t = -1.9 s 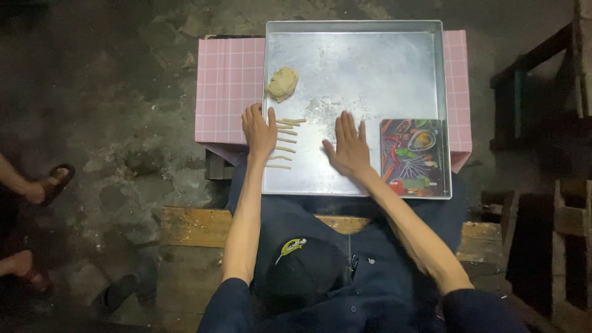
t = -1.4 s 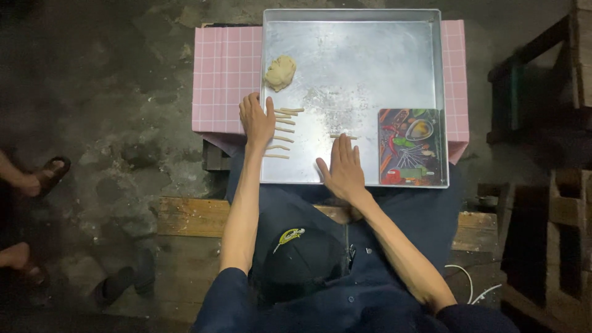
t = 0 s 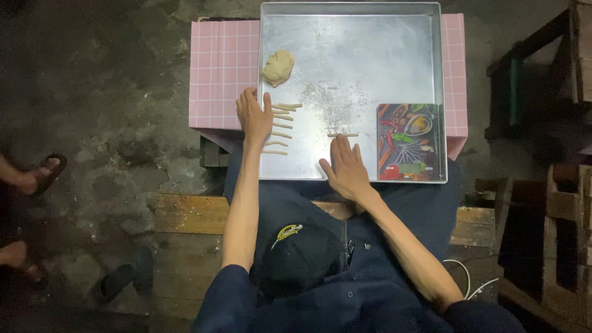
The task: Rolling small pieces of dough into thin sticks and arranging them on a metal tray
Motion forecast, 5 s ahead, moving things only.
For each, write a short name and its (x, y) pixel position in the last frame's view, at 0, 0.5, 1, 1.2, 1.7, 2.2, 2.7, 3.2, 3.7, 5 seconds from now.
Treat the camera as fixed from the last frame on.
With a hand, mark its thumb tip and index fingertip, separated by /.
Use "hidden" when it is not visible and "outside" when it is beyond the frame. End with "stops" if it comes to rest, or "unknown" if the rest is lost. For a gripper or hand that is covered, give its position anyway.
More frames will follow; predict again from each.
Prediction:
thin dough stick: (343, 135) (342, 135) (341, 134) (341, 134) (341, 121) (342, 128) (343, 135) (342, 126) (341, 101) hidden
left hand: (267, 95)/(257, 91) (268, 96)/(257, 94) (268, 95)/(259, 93) (267, 95)/(258, 93) (268, 96)/(257, 93) (267, 96)/(259, 94) (268, 95)/(258, 93) (267, 96)/(257, 95) (268, 95)/(259, 94) (276, 130)/(271, 126)
right hand: (318, 160)/(333, 142) (312, 84)/(331, 65) (312, 138)/(328, 117) (319, 157)/(336, 138) (322, 129)/(341, 112) (326, 79)/(344, 56) (327, 162)/(340, 142) (310, 141)/(327, 122) (308, 97)/(327, 77) (325, 97)/(347, 77)

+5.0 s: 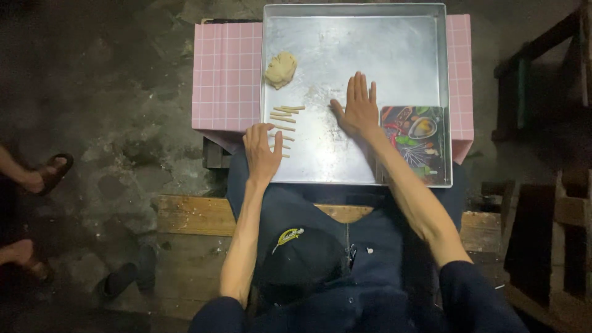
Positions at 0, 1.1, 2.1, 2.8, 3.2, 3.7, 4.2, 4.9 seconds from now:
left hand: (279, 134)/(274, 129) (329, 149)/(329, 142) (329, 141)/(328, 132) (340, 147)/(339, 141) (343, 149)/(344, 142) (347, 154)/(341, 145) (348, 159)/(347, 149) (344, 148)/(342, 146)
right hand: (329, 100)/(351, 80) (356, 152)/(358, 146) (356, 145)/(354, 139) (345, 147)/(347, 143) (345, 146)/(343, 143) (350, 144)/(347, 142) (357, 144)/(349, 140) (349, 150)/(347, 145)

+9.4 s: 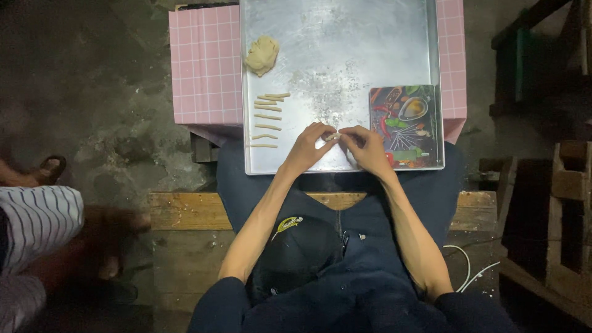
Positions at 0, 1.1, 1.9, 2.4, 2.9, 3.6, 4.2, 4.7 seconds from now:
thin dough stick: (334, 136) (336, 137) (330, 138) (327, 136) (404, 65) (412, 8) (413, 4) (414, 1)
left hand: (338, 141)/(337, 133) (336, 142)/(338, 136) (328, 142)/(325, 135) (318, 129)/(317, 125) (263, 127)/(263, 126) stops
right hand: (341, 137)/(339, 134) (339, 141)/(340, 133) (334, 140)/(332, 138) (327, 138)/(327, 137) (402, 61)/(403, 67) (414, 12)/(424, 8) outside (410, 6)/(419, 11)

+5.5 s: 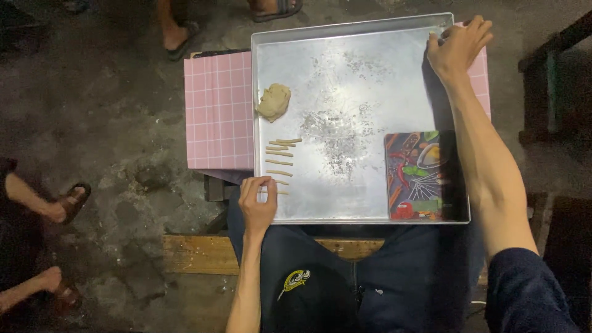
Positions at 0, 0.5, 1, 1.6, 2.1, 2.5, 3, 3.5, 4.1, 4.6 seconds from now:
left hand: (271, 181)/(271, 180) (270, 179)/(271, 178) (270, 181)/(271, 181) (271, 181)/(271, 180) (270, 181)/(271, 181) (271, 182)/(271, 181) (271, 181)/(271, 181) (270, 182)/(271, 183) (256, 187)/(265, 187) (232, 195)/(255, 184)
right hand: (430, 32)/(443, 38) (430, 30)/(441, 33) (434, 47)/(442, 46) (434, 42)/(443, 45) (431, 46)/(442, 45) (432, 45)/(445, 48) (436, 41)/(447, 48) (433, 53)/(449, 47) (312, 184)/(315, 184) (277, 178)/(281, 176)

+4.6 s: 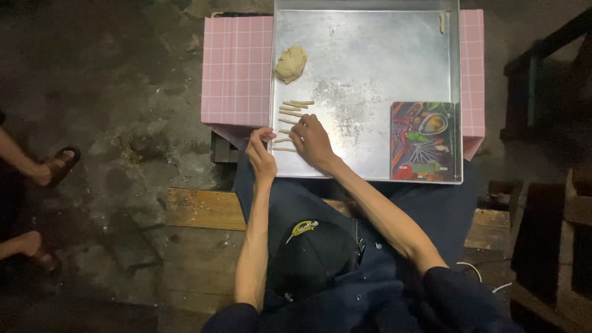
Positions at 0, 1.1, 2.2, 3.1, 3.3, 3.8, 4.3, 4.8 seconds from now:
thin dough stick: (290, 132) (429, 135) (350, 138) (349, 122) (349, 119) (351, 145) (349, 131) (351, 133)
left hand: (251, 137)/(272, 132) (268, 132)/(278, 135) (276, 130)/(277, 133) (272, 131)/(275, 130) (275, 130)/(277, 131) (349, 151)/(347, 138) (367, 155)/(362, 131) (385, 103)/(377, 80)
right hand: (289, 133)/(293, 132) (434, 145)/(439, 138) (330, 161)/(344, 145) (315, 92)/(333, 67) (324, 129)/(342, 106) (363, 144)/(362, 141) (379, 140)/(378, 135) (386, 145)/(386, 142)

